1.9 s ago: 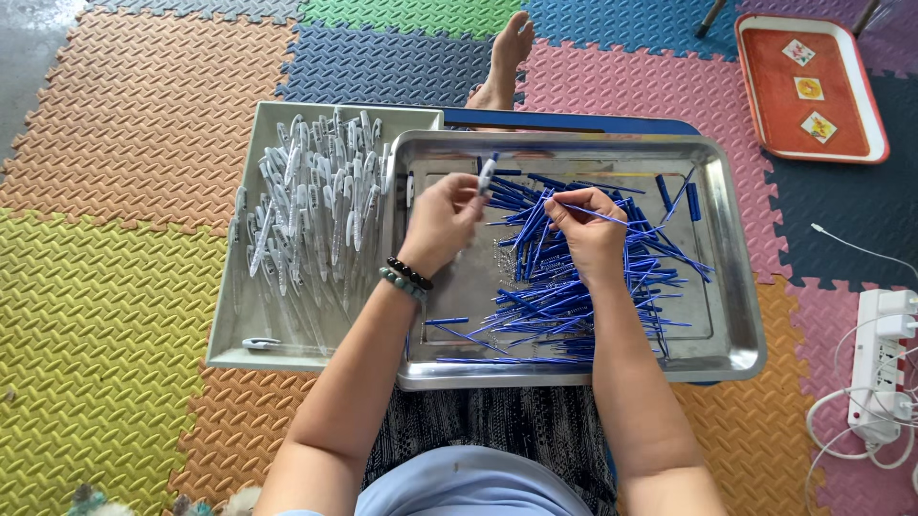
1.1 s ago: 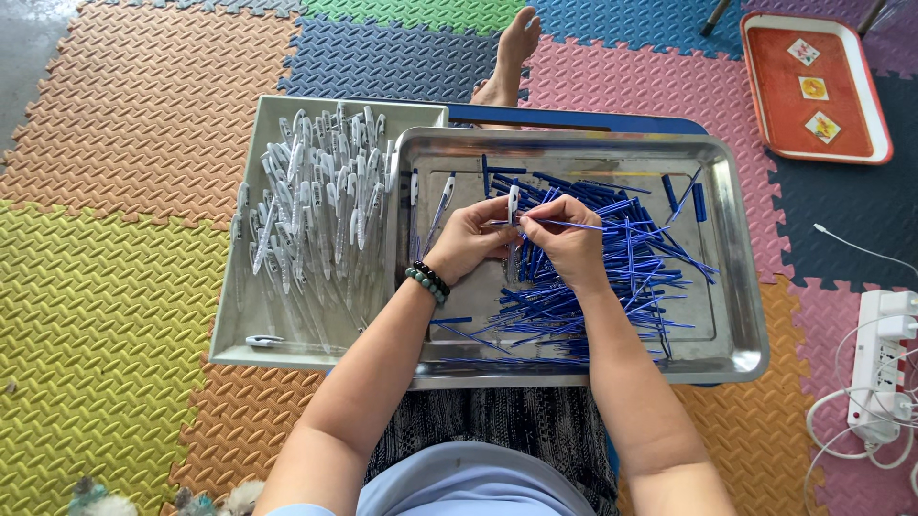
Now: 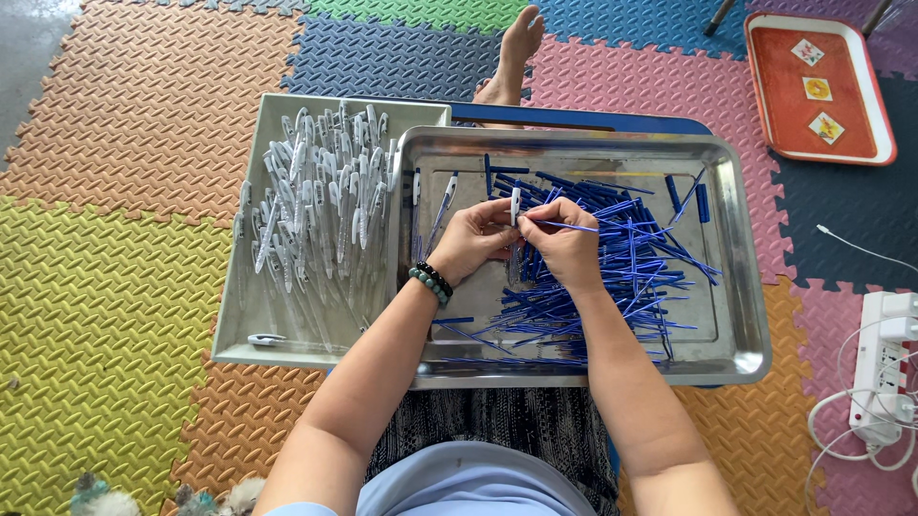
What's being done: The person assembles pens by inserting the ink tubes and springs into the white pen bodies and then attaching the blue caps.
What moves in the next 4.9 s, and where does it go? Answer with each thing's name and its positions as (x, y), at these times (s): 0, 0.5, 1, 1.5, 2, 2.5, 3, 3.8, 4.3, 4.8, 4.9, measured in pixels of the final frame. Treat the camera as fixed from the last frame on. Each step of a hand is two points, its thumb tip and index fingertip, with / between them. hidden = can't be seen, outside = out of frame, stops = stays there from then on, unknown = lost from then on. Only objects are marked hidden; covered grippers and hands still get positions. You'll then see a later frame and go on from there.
white and clear pen body: (514, 229) (515, 227) (518, 244) (518, 245) (518, 246) (520, 250) (509, 275) (480, 259) (495, 241) (490, 223) (478, 197)
thin blue ink tube: (561, 225) (561, 231) (587, 216) (587, 217) (591, 216) (609, 220) (609, 216) (605, 218) (605, 225) (625, 216) (620, 216)
left hand: (523, 234)/(519, 201) (522, 233)/(517, 200) (527, 251)/(534, 219) (525, 255)/(534, 224) (525, 256)/(533, 224) (525, 261)/(536, 229) (524, 265)/(544, 233) (506, 235)/(522, 224) (522, 229)/(523, 231) (504, 221)/(516, 204) (482, 205)/(492, 171)
right hand: (519, 220)/(530, 218) (521, 222)/(531, 221) (551, 195)/(549, 205) (549, 198)/(542, 201) (550, 203)/(543, 209) (567, 193)/(552, 188) (567, 190)/(557, 187) (563, 196)/(558, 202) (554, 196)/(559, 195) (574, 188)/(586, 185) (566, 192)/(583, 185)

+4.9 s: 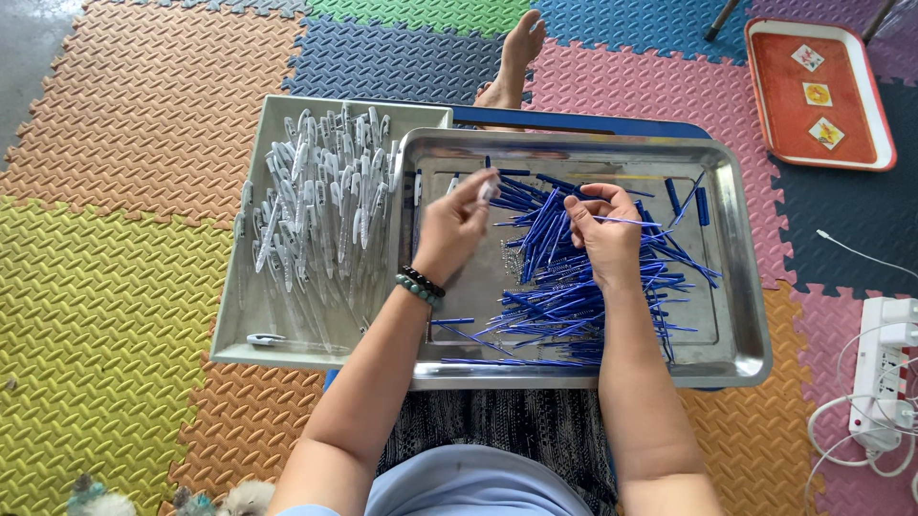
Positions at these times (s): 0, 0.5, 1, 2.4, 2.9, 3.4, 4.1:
white and clear pen body: (452, 186) (452, 186) (452, 195) (522, 223) stops
thin blue ink tube: (621, 221) (621, 196) (624, 187) (569, 230) (569, 230) (566, 231) (604, 221)
left hand: (484, 209)/(494, 175) (376, 193)/(374, 155) (452, 197)/(441, 190) (523, 225)/(524, 197) (524, 226)/(525, 199) (524, 226)/(523, 200) (526, 231)/(530, 204)
right hand: (568, 197)/(585, 189) (582, 193)/(592, 188) (589, 188)/(590, 198) (527, 218)/(539, 218) (524, 216)/(537, 218) (526, 217)/(538, 219) (553, 213)/(564, 204)

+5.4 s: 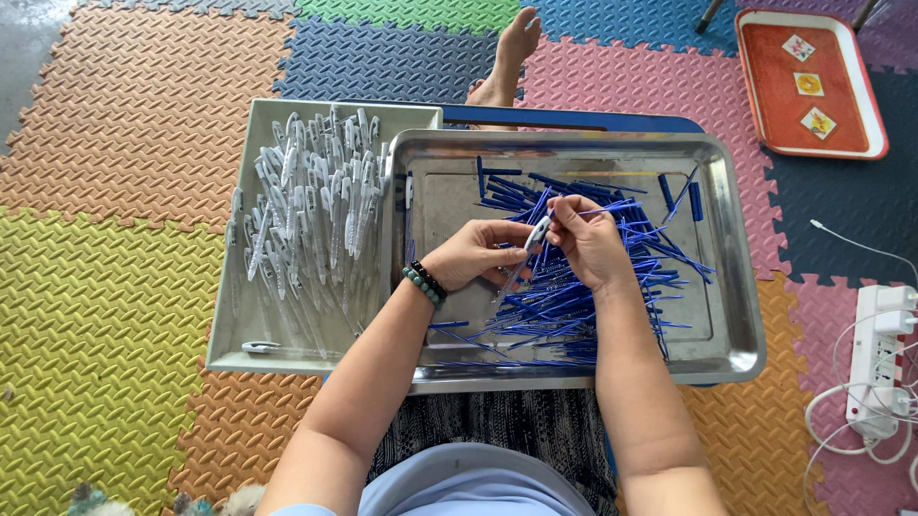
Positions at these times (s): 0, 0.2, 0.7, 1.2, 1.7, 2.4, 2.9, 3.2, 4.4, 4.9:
white and clear pen body: (524, 255) (525, 253) (524, 251) (521, 255) (489, 247) (483, 229) (488, 255) (486, 251) hidden hidden
thin blue ink tube: (597, 209) (598, 208) (599, 208) (609, 210) (610, 212) (575, 218) (638, 211) (644, 210) (646, 204) (620, 186)
left hand: (527, 256)/(540, 230) (527, 256)/(538, 229) (528, 254)/(539, 228) (525, 257)/(539, 230) (505, 230)/(522, 213) (507, 222)/(517, 221) (509, 234)/(529, 216) (511, 220)/(523, 214) (380, 187)/(363, 160) (408, 202)/(407, 201)
right hand: (559, 200)/(550, 205) (560, 197)/(551, 200) (555, 202)/(556, 204) (568, 195)/(558, 180) (557, 197)/(568, 178) (525, 218)/(519, 231) (612, 183)/(594, 195) (615, 182)/(595, 197) (601, 176)/(595, 175) (580, 190)/(598, 178)

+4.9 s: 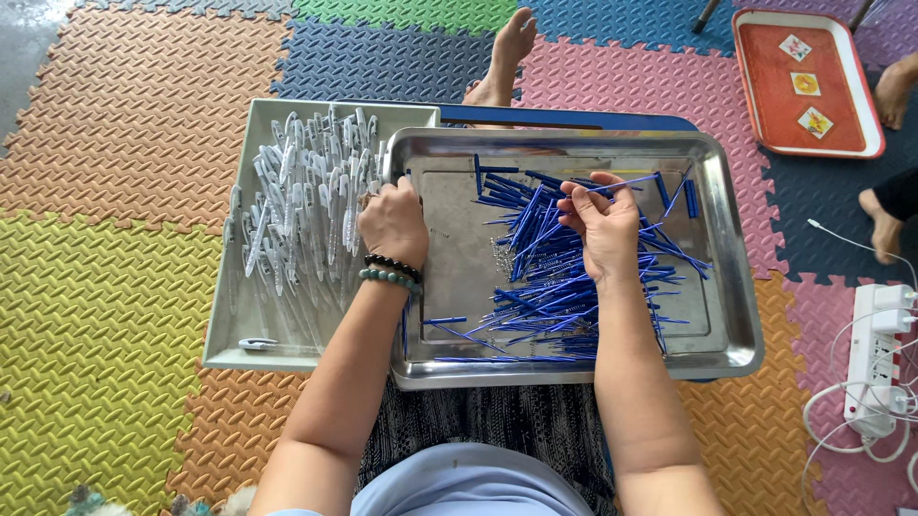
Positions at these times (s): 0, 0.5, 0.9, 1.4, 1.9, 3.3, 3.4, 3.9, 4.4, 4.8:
white and clear pen body: (406, 201) (499, 215) (506, 224) (509, 226) (509, 226) (516, 256) stops
thin blue ink tube: (617, 185) (581, 200) (560, 213) (557, 224) (554, 227) (577, 209) (579, 209) (574, 201) (589, 206) (601, 213)
left hand: (406, 202)/(405, 201) (504, 216)/(507, 198) (511, 227)/(508, 190) (514, 226)/(509, 191) (516, 226)/(507, 192) (524, 261)/(530, 231) stops
right hand: (578, 189)/(595, 177) (536, 203)/(545, 200) (518, 213)/(529, 209) (512, 214)/(527, 216) (513, 212)/(527, 216) (539, 204)/(535, 209) (539, 204)/(532, 207) (540, 205)/(538, 210) (549, 197)/(539, 201) (550, 198)/(540, 202)

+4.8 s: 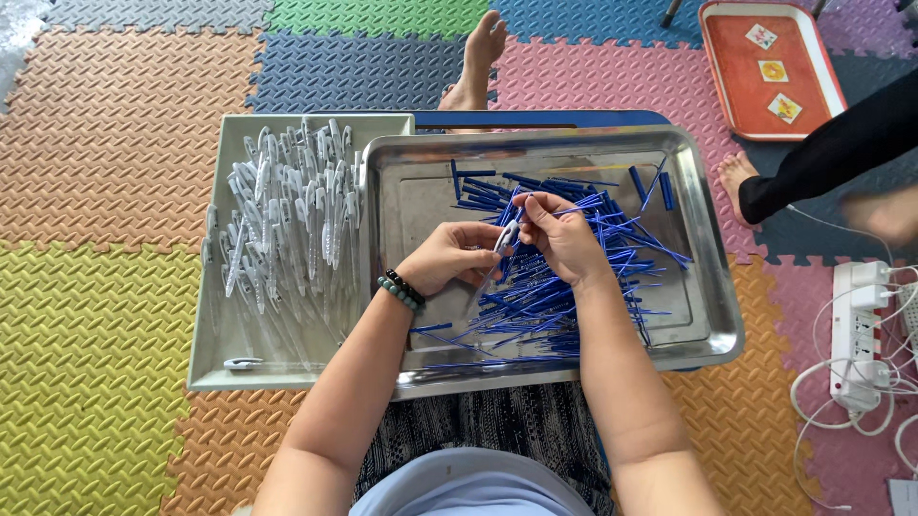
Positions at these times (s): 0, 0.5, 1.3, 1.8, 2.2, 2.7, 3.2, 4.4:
white and clear pen body: (493, 261) (487, 280) (475, 278) (468, 260) (440, 246) (334, 326) (334, 326) hidden
thin blue ink tube: (577, 209) (617, 204) (604, 202) (602, 201) (584, 198) (562, 205) hidden hidden
left hand: (501, 262)/(509, 235) (492, 275)/(519, 233) (482, 263)/(505, 251) (484, 234)/(501, 217) (452, 235)/(469, 236) (364, 191)/(352, 170) (383, 225)/(376, 218) (467, 217)/(442, 181)
right hand: (526, 198)/(517, 202) (587, 172)/(571, 177) (564, 179)/(554, 190) (567, 173)/(557, 186) (537, 182)/(537, 201) (510, 198)/(521, 205) (427, 273)/(418, 270) (718, 146)/(732, 133)

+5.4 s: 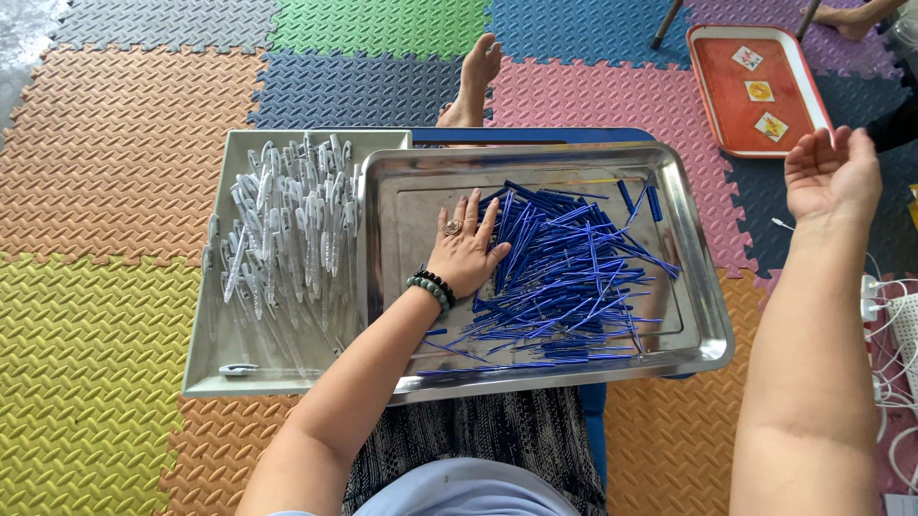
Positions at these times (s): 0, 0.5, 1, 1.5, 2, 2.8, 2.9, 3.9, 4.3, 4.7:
bunch of white pens: hidden hidden hidden (630, 117) (441, 206) (414, 217) (411, 219) (405, 204) stops
white pen with blue tip: hidden hidden hidden hidden hidden (437, 209) (438, 208) (453, 227) (464, 234) (462, 238)
thin blue ink tube: hidden hidden hidden hidden hidden hidden hidden (506, 215) (520, 187) (499, 199)
left hand: (509, 242)/(496, 199) (505, 240)/(492, 199) (504, 246)/(492, 204) (497, 226)/(488, 188) (384, 191)/(381, 156) (400, 212)/(398, 189) (415, 208)/(407, 185) (459, 220)/(463, 205) (474, 233)/(476, 215) (474, 232)/(475, 226)
right hand: (857, 127)/(841, 129) outside/(892, 115) unknown

